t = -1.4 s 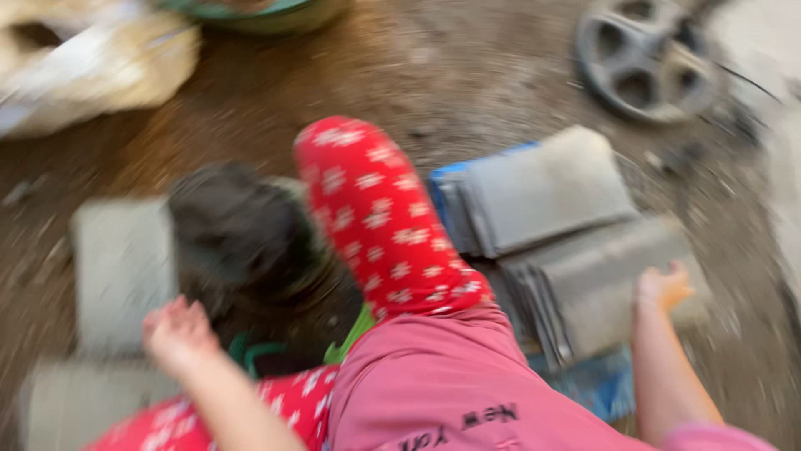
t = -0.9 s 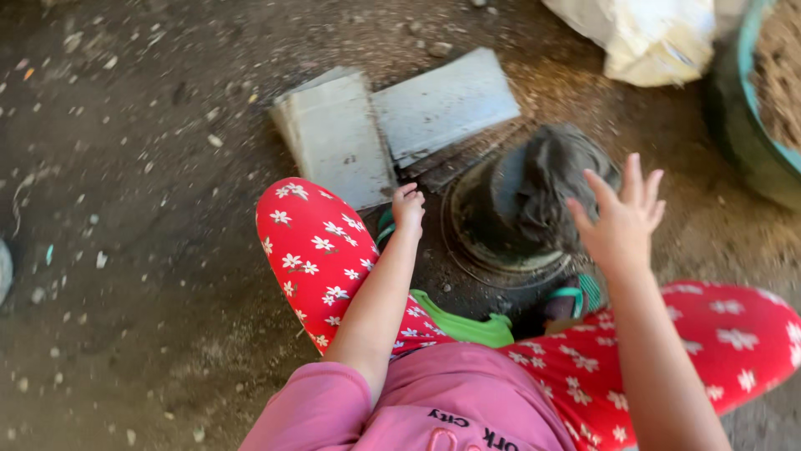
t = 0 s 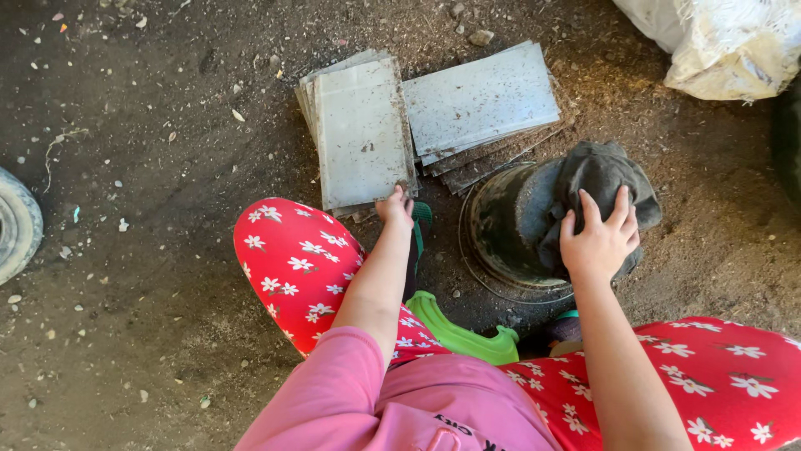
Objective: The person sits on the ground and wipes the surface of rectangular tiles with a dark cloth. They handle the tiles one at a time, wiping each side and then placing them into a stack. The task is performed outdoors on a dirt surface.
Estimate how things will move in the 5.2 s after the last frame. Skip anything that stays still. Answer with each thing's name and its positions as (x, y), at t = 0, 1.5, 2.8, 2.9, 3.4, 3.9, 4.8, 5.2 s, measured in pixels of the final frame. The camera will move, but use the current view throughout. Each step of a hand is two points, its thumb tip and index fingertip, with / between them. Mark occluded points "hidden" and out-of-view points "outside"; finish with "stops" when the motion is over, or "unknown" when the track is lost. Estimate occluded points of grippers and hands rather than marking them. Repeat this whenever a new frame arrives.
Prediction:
dark cloth: (601, 200) (605, 190) (755, 186) (706, 148) (584, 172) (508, 201) (788, 165) outside
gray rectangular tile with dark spots: (362, 133) (472, 95) (559, 203) (554, 206) (550, 202) (559, 200) (560, 212) (572, 221)
left hand: (396, 178)/(386, 180) (423, 129)/(416, 105) (463, 204)/(467, 200) (461, 195)/(467, 195) (458, 201)/(465, 201) (458, 194)/(465, 191) (580, 152)/(592, 172) outside
right hand: (570, 212)/(582, 190) (588, 208)/(602, 177) (727, 166)/(738, 138) (678, 161)/(676, 131) (552, 164)/(548, 151) (488, 220)/(482, 201) (748, 206)/outside (800, 188)/outside

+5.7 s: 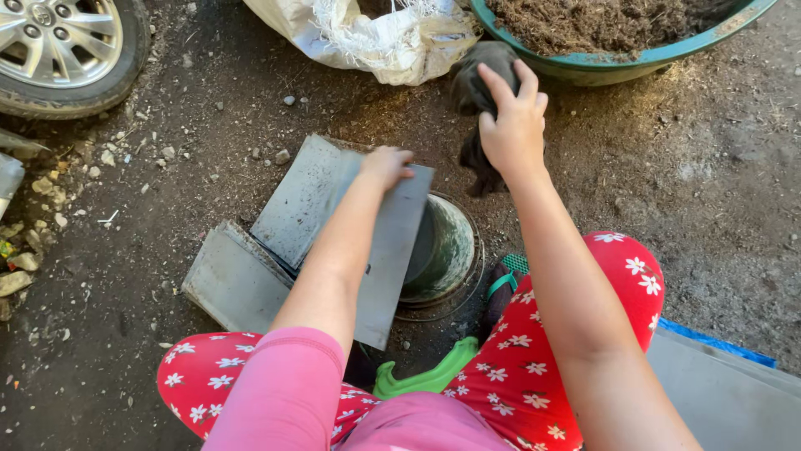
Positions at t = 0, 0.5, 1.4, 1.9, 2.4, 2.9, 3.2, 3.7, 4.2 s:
dark cloth: (486, 110) (462, 129) (453, 157) (348, 251) (505, 172) (294, 110) (311, 185) (428, 133) (466, 111)
gray rectangular tile with dark spots: (369, 251) (376, 258) (395, 250) (397, 233) (381, 236) (318, 214) (329, 207) (342, 214) (354, 175)
left hand: (411, 172)/(410, 158) (285, 243)/(285, 251) (312, 274)/(313, 275) (315, 270)/(316, 272) (310, 267)/(309, 273) (256, 226)/(259, 222) (264, 243)/(266, 241) (274, 266)/(277, 260) (297, 259)/(302, 262)
right hand: (491, 117)/(484, 69) (469, 136)/(449, 99) (441, 152)/(426, 139) (347, 285)/(323, 269) (495, 166)/(483, 147) (325, 160)/(282, 141) (330, 194)/(302, 178) (434, 104)/(415, 89) (447, 92)/(438, 76)

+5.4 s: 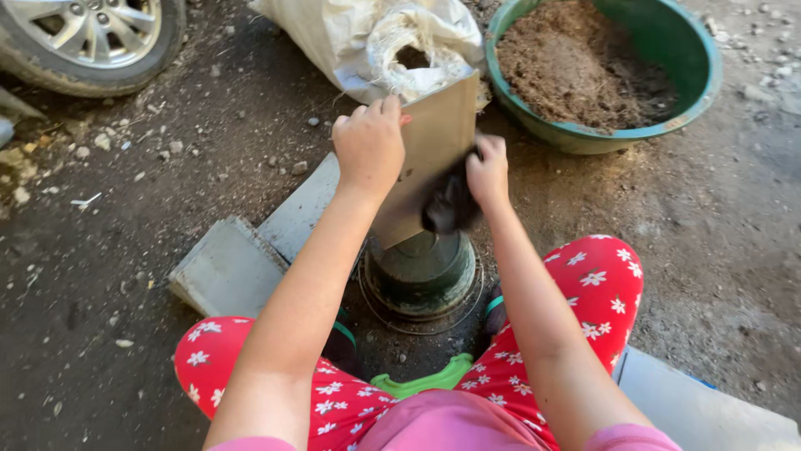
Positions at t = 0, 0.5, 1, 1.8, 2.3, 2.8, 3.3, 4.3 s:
dark cloth: (456, 194) (490, 215) (536, 167) (299, 142) (337, 146) (371, 250) (434, 209) (529, 172)
gray rectangular tile with dark spots: (423, 160) (420, 164) (419, 234) (422, 237) (422, 237) (429, 234) (454, 229) (419, 244)
left hand: (408, 114)/(394, 114) (370, 174)/(362, 173) (335, 266)/(340, 256) (272, 221)/(309, 211) (236, 234)/(241, 215) (363, 271)/(371, 265) (352, 286)/(357, 283) (353, 269)/(356, 269)
right hand: (473, 149)/(468, 128) (503, 174)/(496, 163) (558, 153)/(557, 124) (311, 156)/(299, 133) (348, 161)/(328, 147) (356, 273)/(340, 269) (424, 219)/(409, 206) (492, 169)/(494, 157)

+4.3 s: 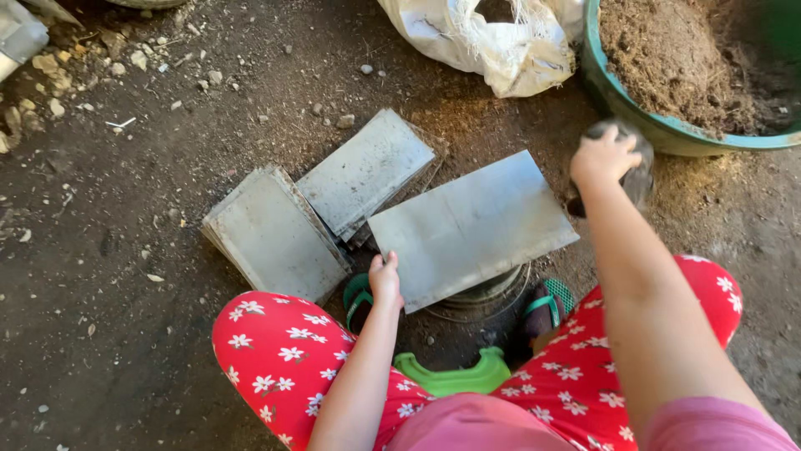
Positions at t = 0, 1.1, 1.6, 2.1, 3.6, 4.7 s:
dark cloth: (616, 169) (548, 169) (490, 209) (642, 159) (601, 170) (571, 150)
gray rectangular tile with dark spots: (473, 231) (469, 229) (455, 230) (460, 219) (459, 217) (459, 240)
left hand: (394, 243)/(397, 243) (393, 250)/(394, 244) (380, 243)/(383, 236) (443, 337)/(442, 339) (391, 205)/(363, 204) (381, 252)/(372, 263)
right hand: (571, 159)/(575, 144) (550, 171)/(545, 134) (490, 234)/(470, 213) (668, 153)/(677, 115) (618, 165)/(620, 126) (540, 151)/(533, 138)

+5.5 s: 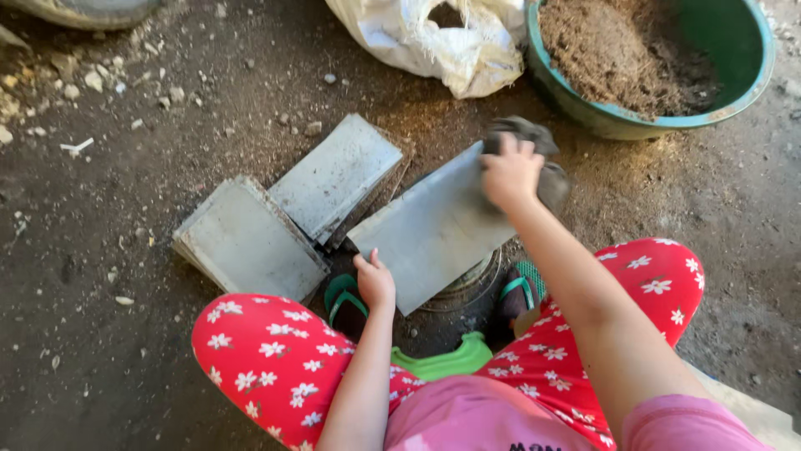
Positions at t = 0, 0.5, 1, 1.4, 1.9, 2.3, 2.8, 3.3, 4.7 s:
dark cloth: (526, 163) (542, 177) (466, 181) (432, 207) (478, 190) (501, 187) (498, 179) (399, 230) hidden
gray rectangular tile with dark spots: (438, 228) (424, 227) (425, 243) (434, 236) (436, 242) (433, 239) (425, 234) (437, 218) (487, 133)
left hand: (372, 245)/(361, 253) (352, 247)/(343, 255) (359, 251)/(351, 259) (360, 256)/(351, 263) (363, 253)/(354, 259) (364, 252)/(358, 258) (351, 249)/(352, 256) (351, 248)/(360, 240) (375, 222)/(384, 209)
right hand: (485, 177)/(474, 170) (519, 178)/(515, 163) (464, 167)/(457, 155) (414, 201)/(405, 187) (463, 180)/(459, 164) (479, 170)/(485, 163) (483, 165)/(481, 152) (382, 255)/(367, 237) (469, 197)/(465, 180)

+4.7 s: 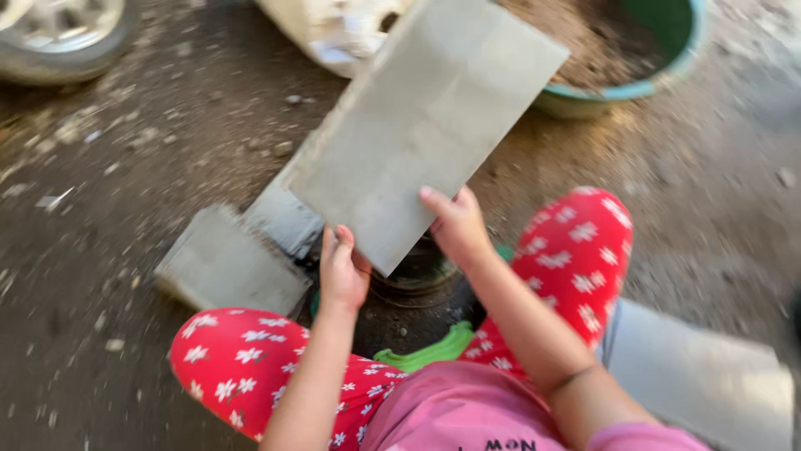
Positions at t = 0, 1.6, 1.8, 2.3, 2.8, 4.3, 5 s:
dark cloth: hidden (432, 195) (432, 195) (427, 186) (425, 186) (480, 138) (451, 150)
gray rectangular tile with dark spots: (425, 125) (635, 365) hidden hidden hidden hidden hidden
gray rectangular tile: (232, 266) (232, 266) (232, 266) (229, 273) (202, 265) (405, 222) (398, 227)
left hand: (339, 226)/(348, 213) (270, 253)/(257, 241) (246, 252)/(231, 252) (284, 290)/(285, 287) (238, 275)/(224, 293) (345, 276)/(353, 274) (346, 273)/(355, 268)
right hand: (423, 190)/(420, 175) (636, 213)/(656, 194) (431, 202)/(429, 173) (417, 207)/(414, 182) (413, 207)/(411, 180) (463, 136)/(459, 131) (434, 154)/(417, 143)

